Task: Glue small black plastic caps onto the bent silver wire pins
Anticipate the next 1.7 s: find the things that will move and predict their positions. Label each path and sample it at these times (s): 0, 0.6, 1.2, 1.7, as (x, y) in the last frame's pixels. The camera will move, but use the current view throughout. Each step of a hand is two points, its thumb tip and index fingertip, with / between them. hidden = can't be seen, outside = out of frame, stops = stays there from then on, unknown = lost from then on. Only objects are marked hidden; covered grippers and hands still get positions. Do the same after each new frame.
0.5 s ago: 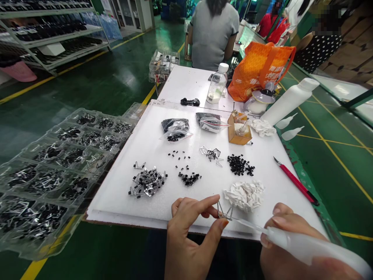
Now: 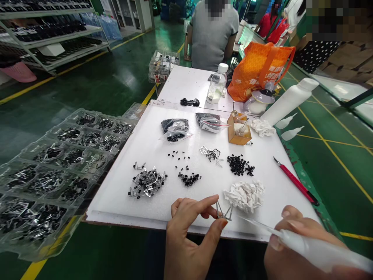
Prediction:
right hand: outside/(282, 229) (368, 278)/(287, 228) (367, 279)/(292, 228) (365, 271)/(287, 226)

